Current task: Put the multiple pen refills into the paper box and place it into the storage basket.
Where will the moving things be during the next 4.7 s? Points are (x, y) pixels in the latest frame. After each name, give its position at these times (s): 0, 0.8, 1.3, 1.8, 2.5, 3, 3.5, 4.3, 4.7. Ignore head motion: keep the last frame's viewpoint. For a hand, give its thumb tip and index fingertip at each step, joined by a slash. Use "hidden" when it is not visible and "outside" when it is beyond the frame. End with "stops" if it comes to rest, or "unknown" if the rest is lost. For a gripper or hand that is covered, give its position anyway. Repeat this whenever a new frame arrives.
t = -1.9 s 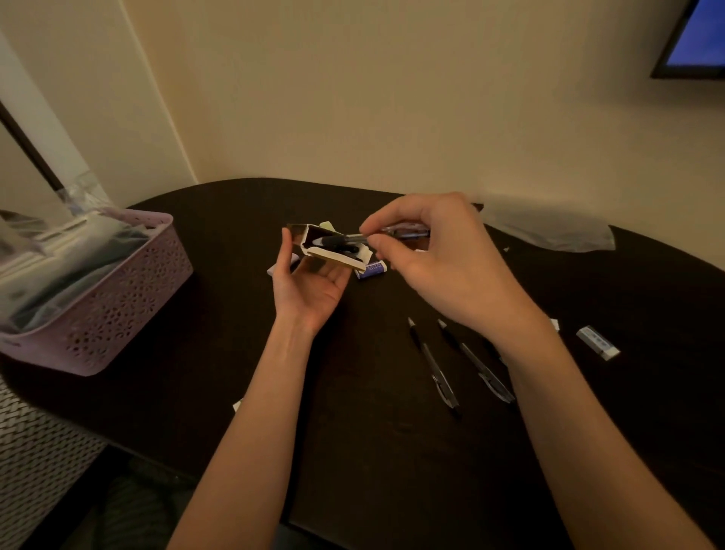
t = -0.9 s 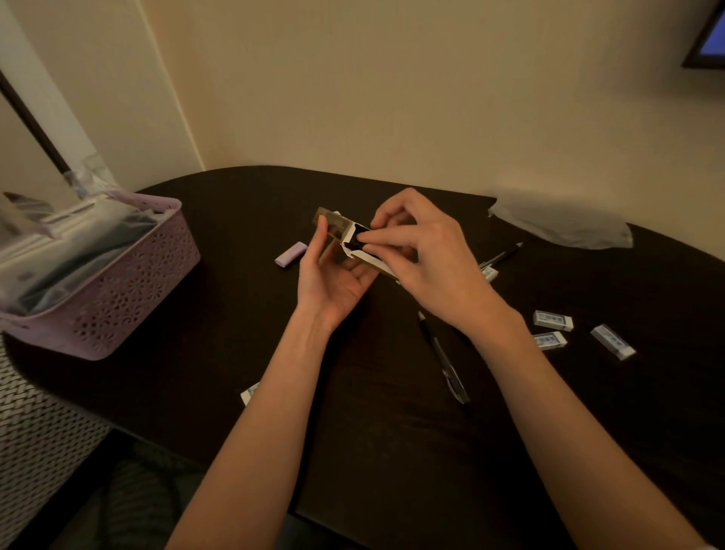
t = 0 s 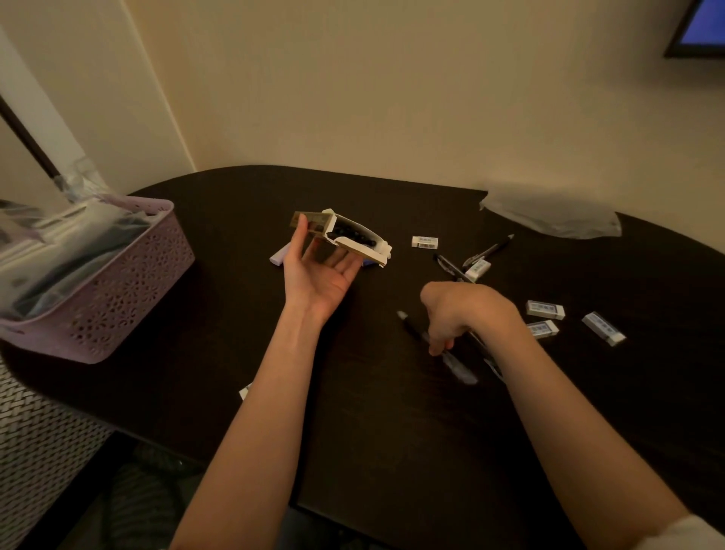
black and gold paper box: (342, 235) (344, 235) (354, 235) (351, 234) (367, 241) (362, 237) (360, 238) stops
clear and black pen: (439, 349) (396, 228) (389, 223) (368, 230) (381, 236) hidden hidden hidden hidden
clear and black pen: (486, 356) (486, 356) (486, 356) (486, 356) (486, 356) (486, 356) (479, 353) (413, 222) (410, 226)
left hand: (315, 216)/(339, 227) (317, 216)/(344, 224) (330, 216)/(352, 223) (327, 217)/(351, 223) (347, 218)/(366, 227) (338, 219)/(355, 227) (338, 219)/(354, 226) (320, 217)/(354, 229) (327, 217)/(355, 226)
right hand: (430, 352)/(428, 333) (385, 223)/(379, 216) (385, 224)/(388, 206) (380, 239)/(363, 220) (383, 234)/(382, 227) (456, 328)/(463, 305) (458, 331)/(457, 308) (405, 227)/(393, 214) (395, 226)/(387, 223)

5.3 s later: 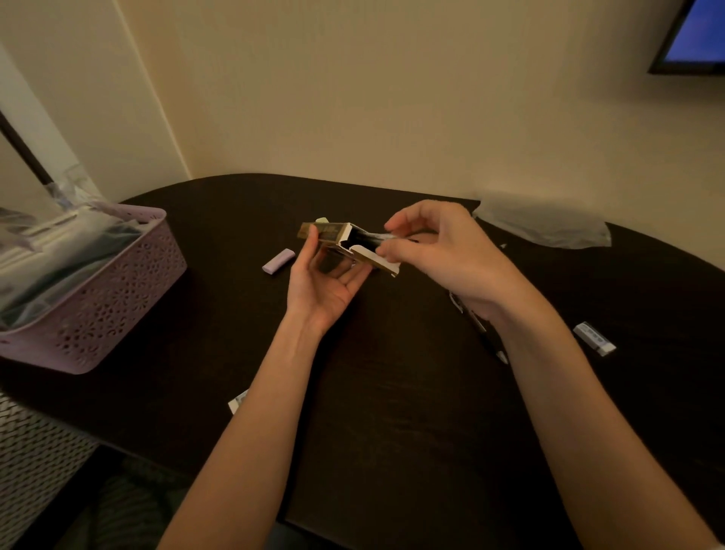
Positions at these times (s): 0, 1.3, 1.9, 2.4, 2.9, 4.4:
black and gold paper box: (350, 244) (365, 253) (364, 252) (362, 251) (355, 248) (362, 250)
clear and black pen: (383, 237) (378, 252) hidden hidden hidden hidden
clear and black pen: (478, 325) (478, 325) (478, 325) (468, 322) (436, 191) (377, 240)
left hand: (327, 228)/(349, 235) (343, 229)/(366, 240) (341, 232)/(359, 245) (337, 230)/(356, 243) (326, 229)/(355, 242) (335, 228)/(364, 242)
right hand: (377, 247)/(380, 226) (374, 250)/(383, 243) (454, 304)/(464, 279) (437, 302)/(449, 286) (419, 185)/(423, 180) (377, 247)/(374, 236)

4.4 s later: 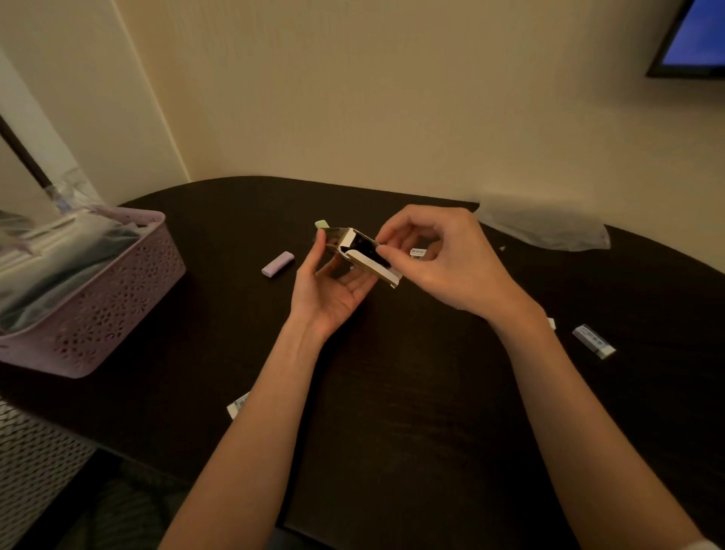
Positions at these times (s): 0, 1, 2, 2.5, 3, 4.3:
black and gold paper box: (361, 253) (366, 254) (335, 248) (346, 246) (348, 243) (363, 256)
clear and black pen: hidden (462, 293) (440, 180) (385, 215) (383, 224) (375, 247)
left hand: (334, 231)/(363, 245) (337, 234)/(362, 250) (310, 235)/(350, 244) (315, 230)/(354, 245) (316, 227)/(354, 240) (336, 228)/(370, 239)
right hand: (376, 250)/(373, 240) (459, 273)/(459, 261) (438, 173)/(446, 156) (386, 214)/(382, 201) (380, 234)/(372, 215) (377, 252)/(375, 244)

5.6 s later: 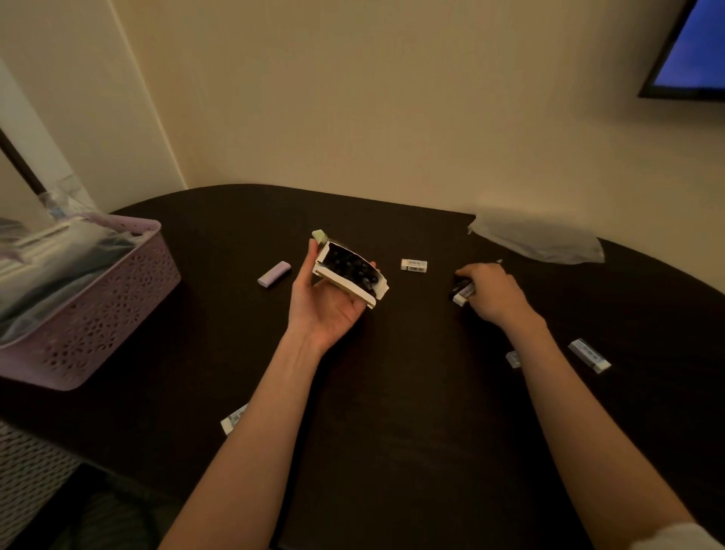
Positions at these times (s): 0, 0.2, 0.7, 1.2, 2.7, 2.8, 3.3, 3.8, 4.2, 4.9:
black and gold paper box: (349, 273) (344, 270) (329, 259) (345, 257) (367, 270) (367, 269) (375, 274) (377, 275) (382, 277) (387, 280)
clear and black pen: (471, 279) (463, 284) (425, 191) (373, 216) (371, 250) (375, 245) (380, 252) (380, 249) (379, 255) hidden
left hand: (321, 241)/(364, 254) (318, 239)/(359, 251) (317, 246)/(355, 253) (324, 242)/(360, 250) (343, 246)/(368, 262) (342, 247)/(368, 264) (353, 251)/(373, 268) (354, 250)/(374, 267) (360, 252)/(377, 272) (367, 257)/(381, 277)
right hand: (475, 293)/(458, 266) (479, 285)/(464, 274) (416, 197)/(420, 175) (366, 230)/(366, 205) (373, 256)/(363, 242) (379, 251)/(368, 238) (380, 257)/(370, 241) (382, 253)/(374, 238) (381, 259)/(377, 248) (383, 261)/(378, 246)

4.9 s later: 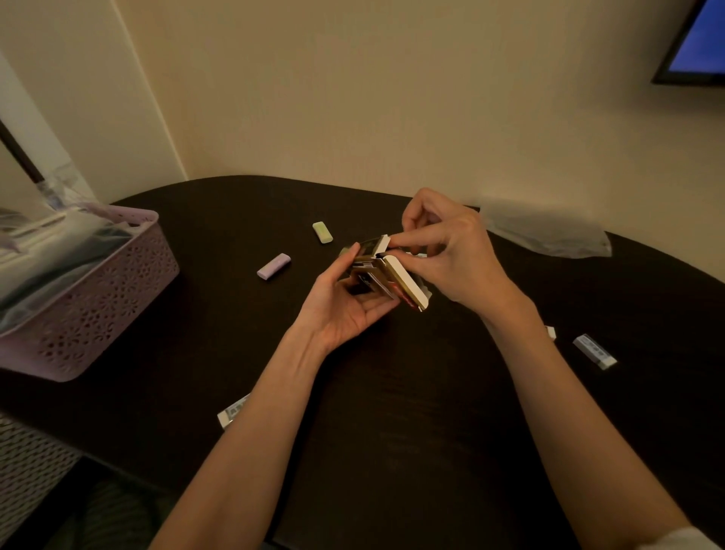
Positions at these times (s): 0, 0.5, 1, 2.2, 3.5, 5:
black and gold paper box: (387, 273) (379, 265) (372, 262) (359, 302) stops
left hand: (367, 249)/(381, 270) (359, 242)/(378, 266) (362, 249)/(389, 302) (326, 239)/(337, 225) (335, 245)/(341, 231) (330, 236)/(350, 224)
right hand: (384, 253)/(378, 237) (409, 211)/(389, 194) (371, 302)/(365, 210) (332, 282)/(384, 208) (366, 285)/(382, 250) (394, 246)/(393, 202)

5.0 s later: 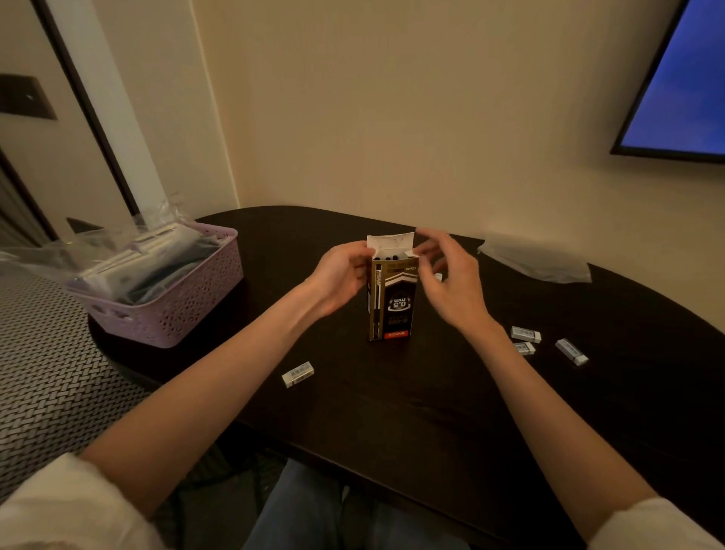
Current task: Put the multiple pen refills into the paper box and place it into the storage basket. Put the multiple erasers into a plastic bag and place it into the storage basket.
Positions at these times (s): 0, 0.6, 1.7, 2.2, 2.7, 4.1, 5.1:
black and gold paper box: (392, 295) (390, 297) (391, 298) (390, 299) (389, 297) (171, 250) (165, 251)
left hand: (372, 249)/(384, 243) (372, 253)/(386, 247) (378, 253)/(386, 243) (377, 263)/(385, 250) (372, 283)/(368, 234) (168, 272)/(141, 249) (203, 260)/(192, 234)
right hand: (417, 258)/(417, 228) (410, 249)/(406, 243) (410, 258)/(405, 247) (404, 266)/(402, 249) (392, 296)/(410, 245) (187, 238)/(204, 231) (266, 237)/(283, 232)

